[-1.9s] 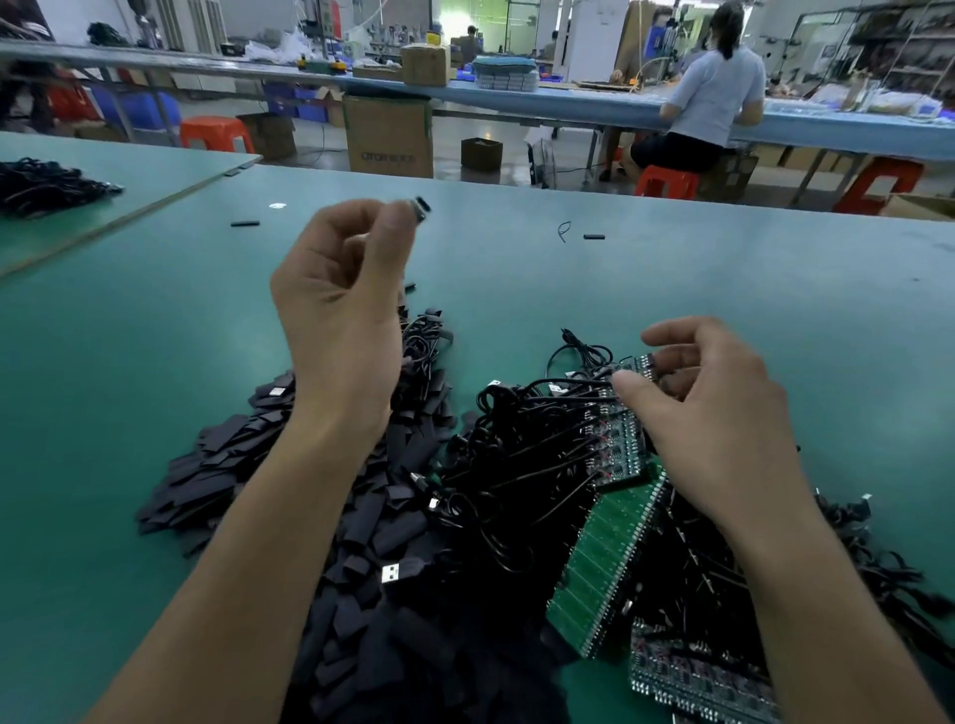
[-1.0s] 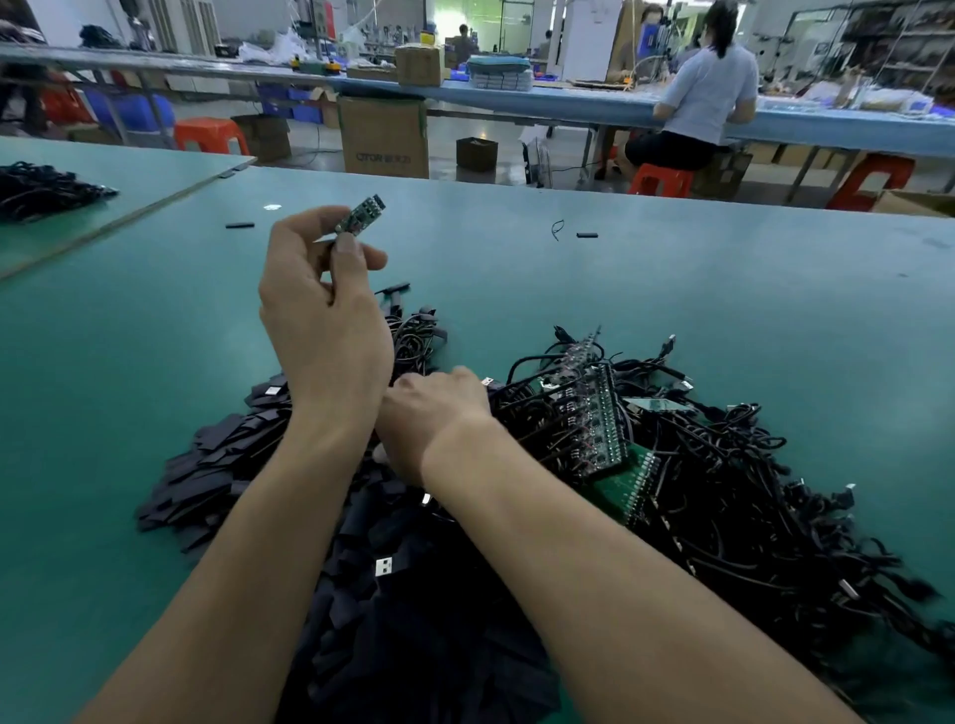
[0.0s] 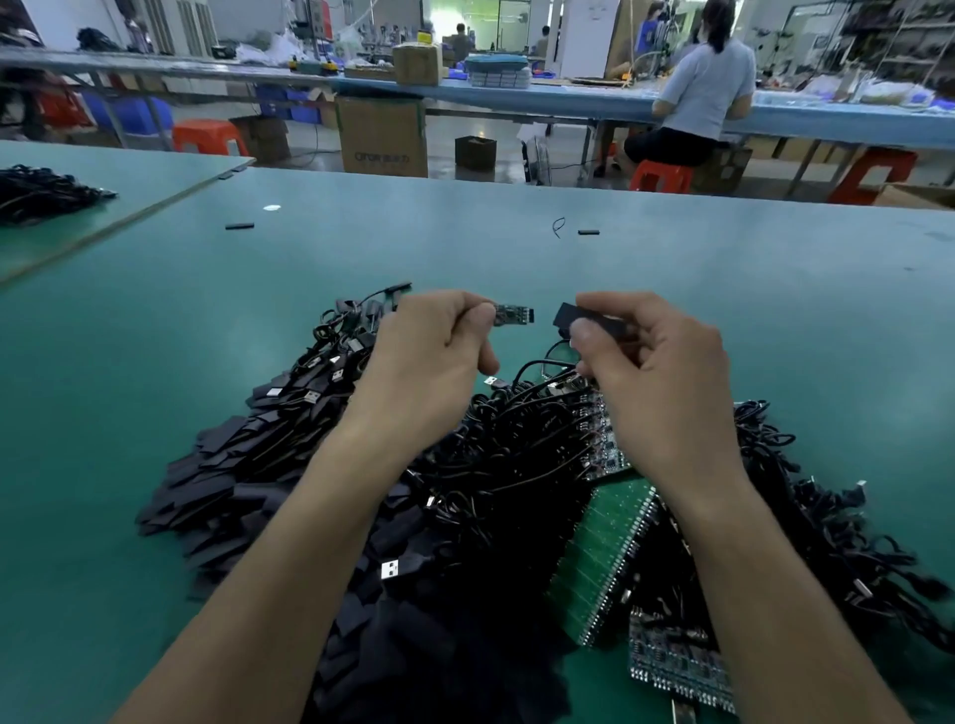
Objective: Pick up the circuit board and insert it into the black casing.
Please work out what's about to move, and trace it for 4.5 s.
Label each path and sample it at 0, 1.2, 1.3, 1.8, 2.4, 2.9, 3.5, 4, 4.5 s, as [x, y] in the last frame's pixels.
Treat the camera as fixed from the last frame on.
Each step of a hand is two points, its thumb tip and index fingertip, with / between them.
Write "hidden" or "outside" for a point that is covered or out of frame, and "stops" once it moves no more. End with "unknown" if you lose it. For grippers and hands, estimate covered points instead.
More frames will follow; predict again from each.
small circuit board with black cable: [512, 315] [550, 323] [550, 324] [544, 347] [559, 338] [558, 343] [558, 338] [558, 337] [604, 320]
black plastic casing: [588, 321] [610, 332] [609, 332] [591, 344] [608, 340] [603, 342] [588, 323] [580, 311] [636, 303]
left hand: [480, 304]/[500, 327] [524, 316]/[528, 373] [524, 319]/[527, 374] [533, 333]/[540, 386] [548, 341]/[541, 342] [545, 349]/[538, 368] [543, 348]/[548, 366] [543, 353]/[551, 359] [544, 407]/[531, 397]
right hand: [577, 319]/[572, 292] [570, 328]/[588, 293] [572, 329]/[588, 291] [548, 357]/[544, 326] [577, 340]/[578, 322] [565, 348]/[569, 318] [583, 320]/[619, 272] [583, 312]/[604, 266] [641, 299]/[664, 286]

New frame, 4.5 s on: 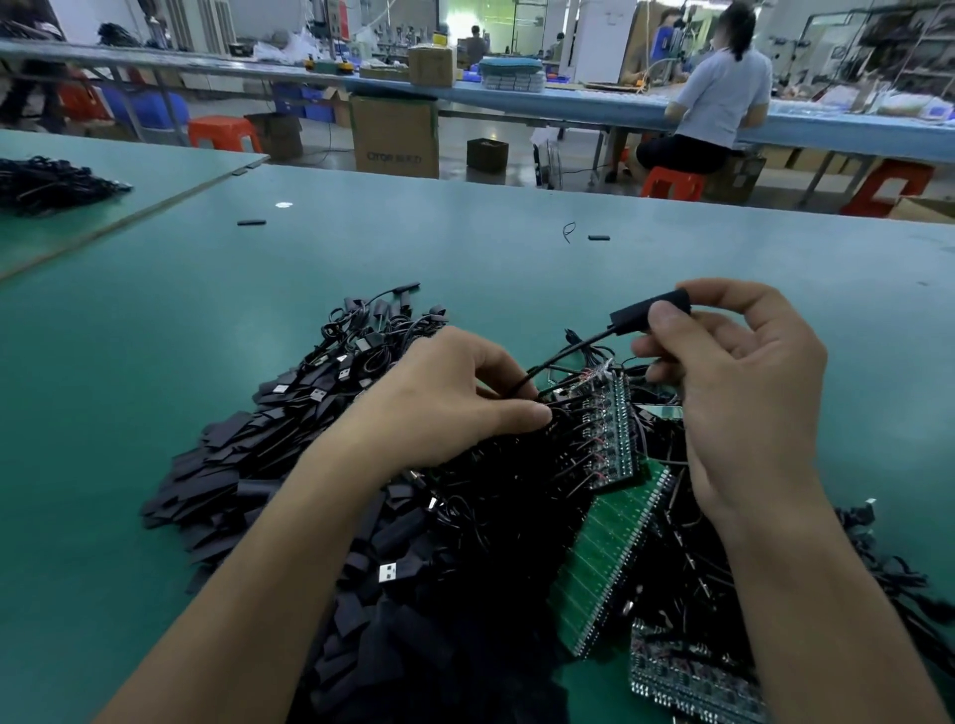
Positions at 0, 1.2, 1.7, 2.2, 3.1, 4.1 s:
small circuit board with black cable: hidden hidden hidden [570, 320] [561, 333] [377, 180]
strip of wired circuit boards: [610, 428] [603, 418] [602, 437] [595, 414] [600, 448] [615, 442]
left hand: [551, 413]/[538, 402] [532, 310]/[545, 314] [578, 373]/[574, 413] [553, 348]/[549, 283] [555, 338]/[563, 356] [379, 196]/[395, 216]
right hand: [653, 307]/[677, 294] [565, 403]/[589, 338] [606, 335]/[586, 356] [590, 345]/[605, 299] [558, 348]/[562, 361] [638, 339]/[643, 358]

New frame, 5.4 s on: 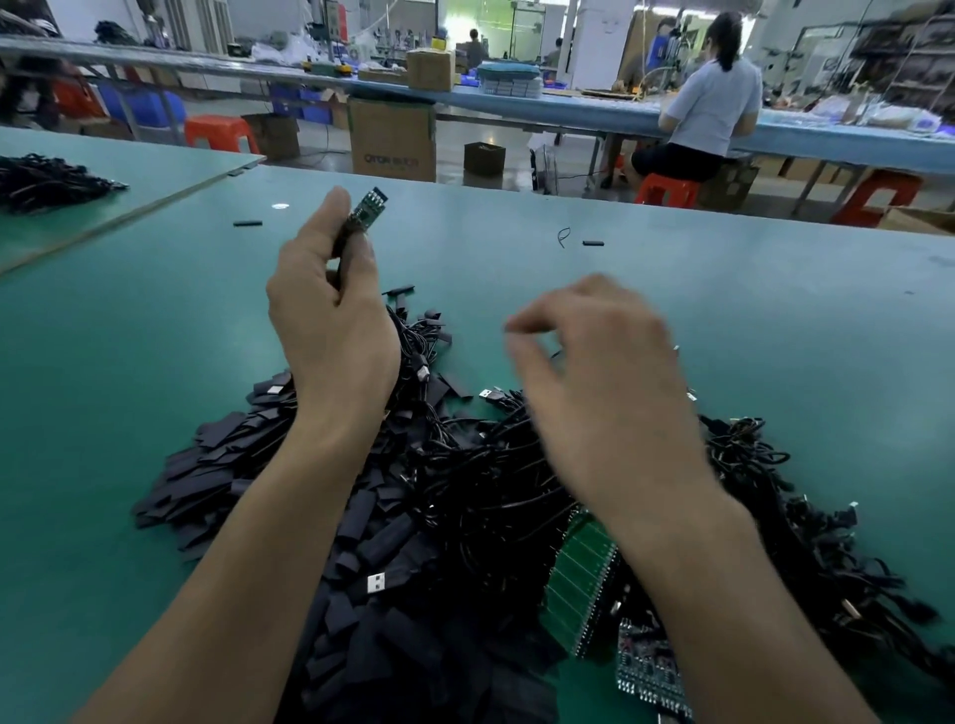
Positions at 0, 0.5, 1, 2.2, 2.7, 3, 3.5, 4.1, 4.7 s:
small circuit board with black cable: [366, 209] [333, 196] [442, 250] [546, 335] [549, 336] [554, 336] [547, 365] [561, 350] [561, 350]
black plastic casing: hidden hidden [469, 327] [610, 338] [602, 344] [605, 344] [596, 371] [606, 355] [591, 332]
left hand: [354, 234]/[331, 191] [322, 216]/[317, 200] [428, 263]/[433, 245] [523, 347]/[530, 328] [529, 349]/[534, 334] [535, 355]/[540, 343] [546, 380]/[536, 348] [544, 353]/[542, 375] [559, 361]/[560, 385]
right hand: [507, 329]/[500, 324] [374, 481]/[358, 485] [469, 345]/[490, 359] [581, 338]/[591, 308] [569, 349]/[578, 318] [567, 348]/[582, 311] [560, 378]/[557, 343] [578, 353]/[580, 332] [585, 331]/[619, 287]

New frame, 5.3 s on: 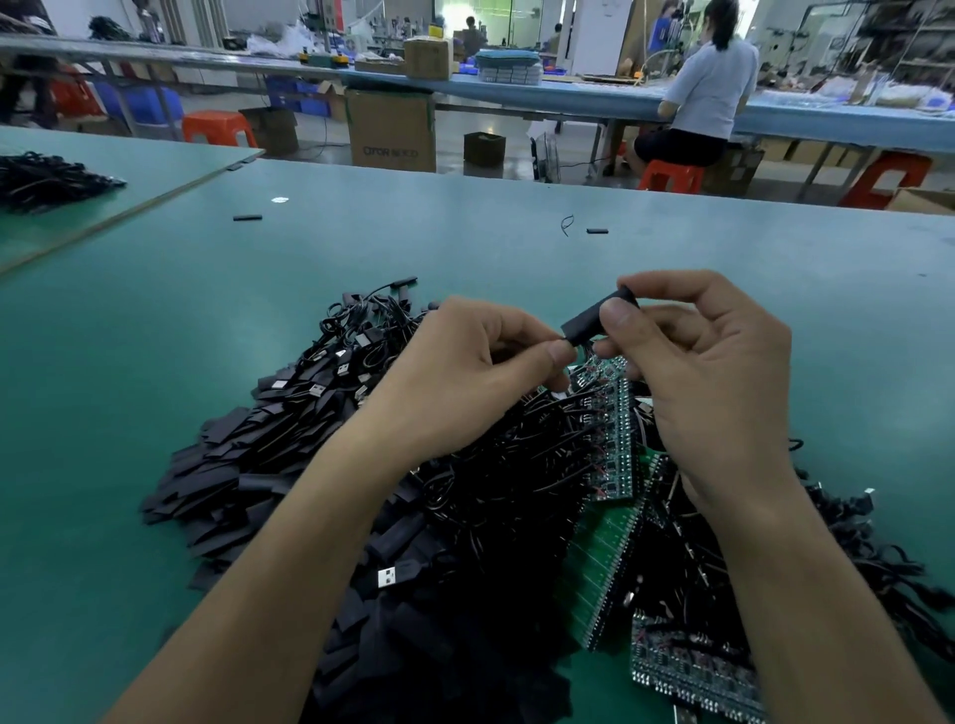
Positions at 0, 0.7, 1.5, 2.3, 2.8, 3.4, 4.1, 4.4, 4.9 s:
small circuit board with black cable: [570, 337] [445, 211] hidden hidden hidden hidden hidden hidden hidden
black plastic casing: [597, 316] [455, 200] hidden hidden hidden hidden hidden hidden hidden
small circuit board with black cable: hidden hidden [574, 320] [387, 214] [364, 203] [367, 195] [489, 252] [532, 291] [550, 303]
black plastic casing: hidden hidden hidden hidden hidden hidden [582, 297] [593, 316] [614, 305]
small circuit board with black cable: hidden hidden [600, 322] [666, 332] [660, 352] [650, 382] stops
strip of wired circuit boards: [610, 430] [610, 431] [612, 435] [614, 450] stops
left hand: [569, 350]/[571, 362] [444, 244]/[435, 269] [580, 334]/[561, 345] [402, 228]/[411, 238] [333, 201]/[354, 178] [337, 206]/[352, 169] [470, 253]/[472, 242] [518, 296]/[519, 288] [535, 311]/[526, 300]
right hand: [604, 299]/[625, 282] [609, 331]/[598, 328] [579, 323]/[592, 324] [661, 313]/[667, 320] [600, 314]/[600, 289] [358, 507]/[358, 477] [560, 293]/[563, 245] [566, 327]/[583, 289] [611, 297]/[612, 283]

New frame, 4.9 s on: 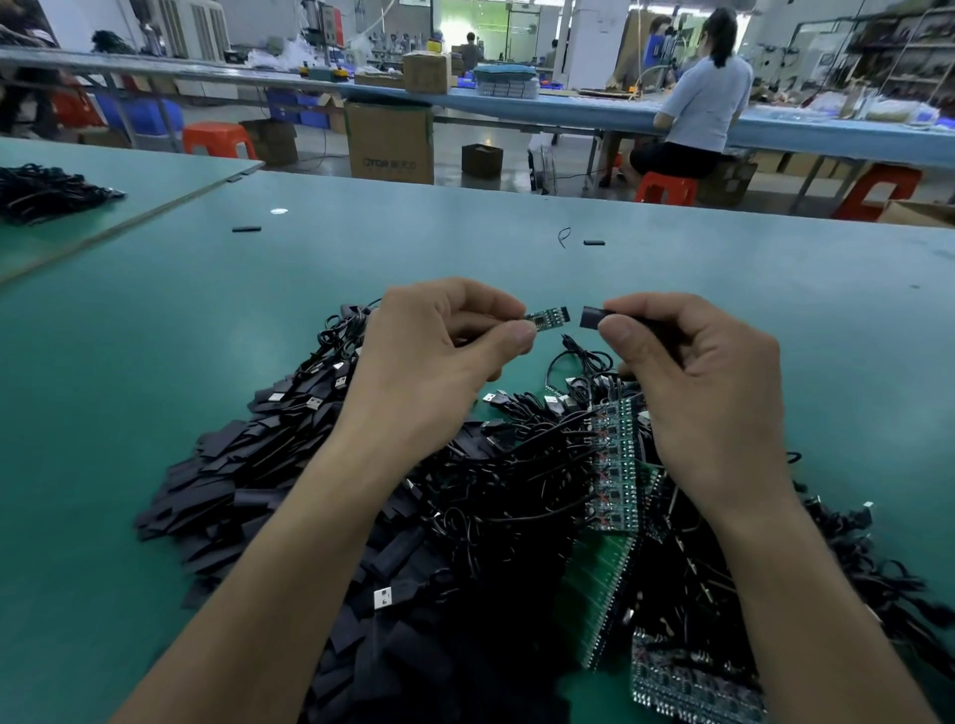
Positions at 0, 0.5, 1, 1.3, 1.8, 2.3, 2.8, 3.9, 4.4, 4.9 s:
small circuit board with black cable: [548, 318] [557, 324] [556, 332] [554, 358] [564, 342] [559, 349] [562, 353] [589, 330] [497, 267] hidden
black plastic casing: [612, 321] [613, 330] [610, 336] [605, 365] [616, 346] [607, 356] [606, 358] [620, 316] [512, 267] hidden
small circuit board with black cable: [652, 397] [652, 397] [652, 397] [652, 397] [652, 397] [652, 397] [652, 397] [652, 397] [652, 397] [669, 365]
left hand: [533, 326]/[524, 316] [540, 328]/[536, 328] [541, 342]/[540, 332] [553, 362]/[538, 334] [550, 339]/[526, 346] [542, 346]/[539, 367] [543, 360]/[547, 374] [569, 388]/[554, 382] [470, 314]/[466, 344] [437, 277]/[417, 262]
right hand: [608, 314]/[609, 299] [591, 323]/[601, 305] [589, 331]/[600, 293] [566, 362]/[563, 329] [594, 334]/[593, 318] [573, 356]/[578, 321] [575, 355]/[578, 326] [625, 313]/[647, 295] [671, 316]/[658, 312] [635, 354]/[636, 362]

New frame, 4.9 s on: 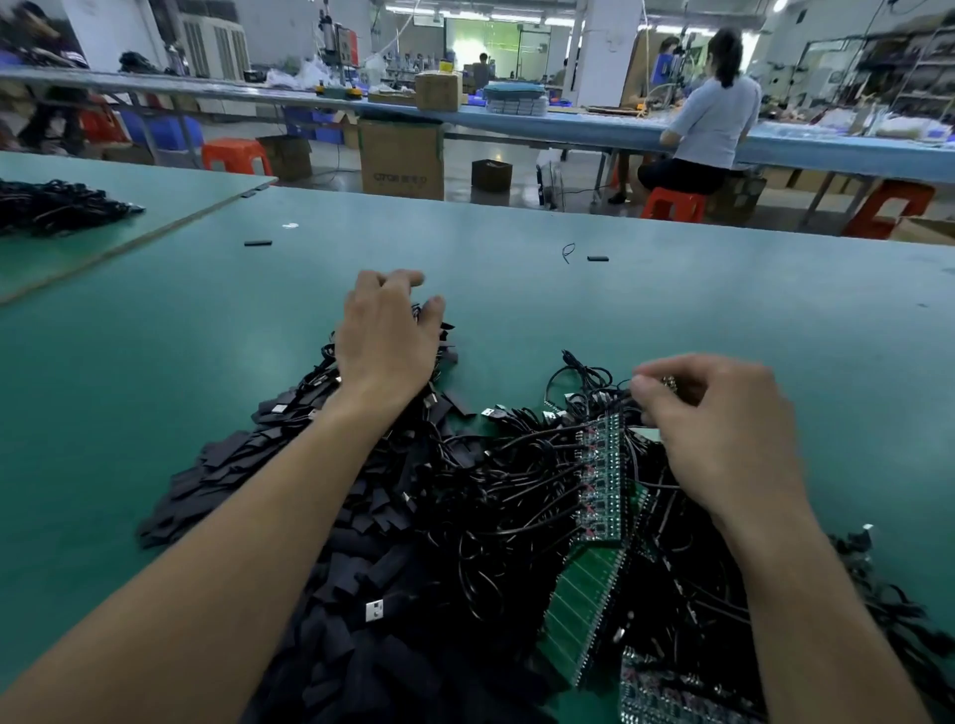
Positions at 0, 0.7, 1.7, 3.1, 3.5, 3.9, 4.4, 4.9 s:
small circuit board with black cable: [657, 385] [435, 250] [346, 223] [543, 343] [546, 344] [546, 341] [546, 344] [551, 347]
left hand: [436, 295]/[417, 279] [407, 270]/[430, 295] [335, 242]/[338, 273] [523, 354]/[513, 374] [526, 355]/[516, 375] [527, 351]/[516, 373] [528, 354]/[515, 379] [533, 360]/[520, 389]
right hand: [626, 373]/[626, 381] [554, 363]/[565, 311] [400, 466]/[366, 436] [588, 350]/[602, 324] [590, 347]/[603, 313] [601, 344]/[602, 315] [587, 347]/[591, 323] [571, 359]/[588, 315]

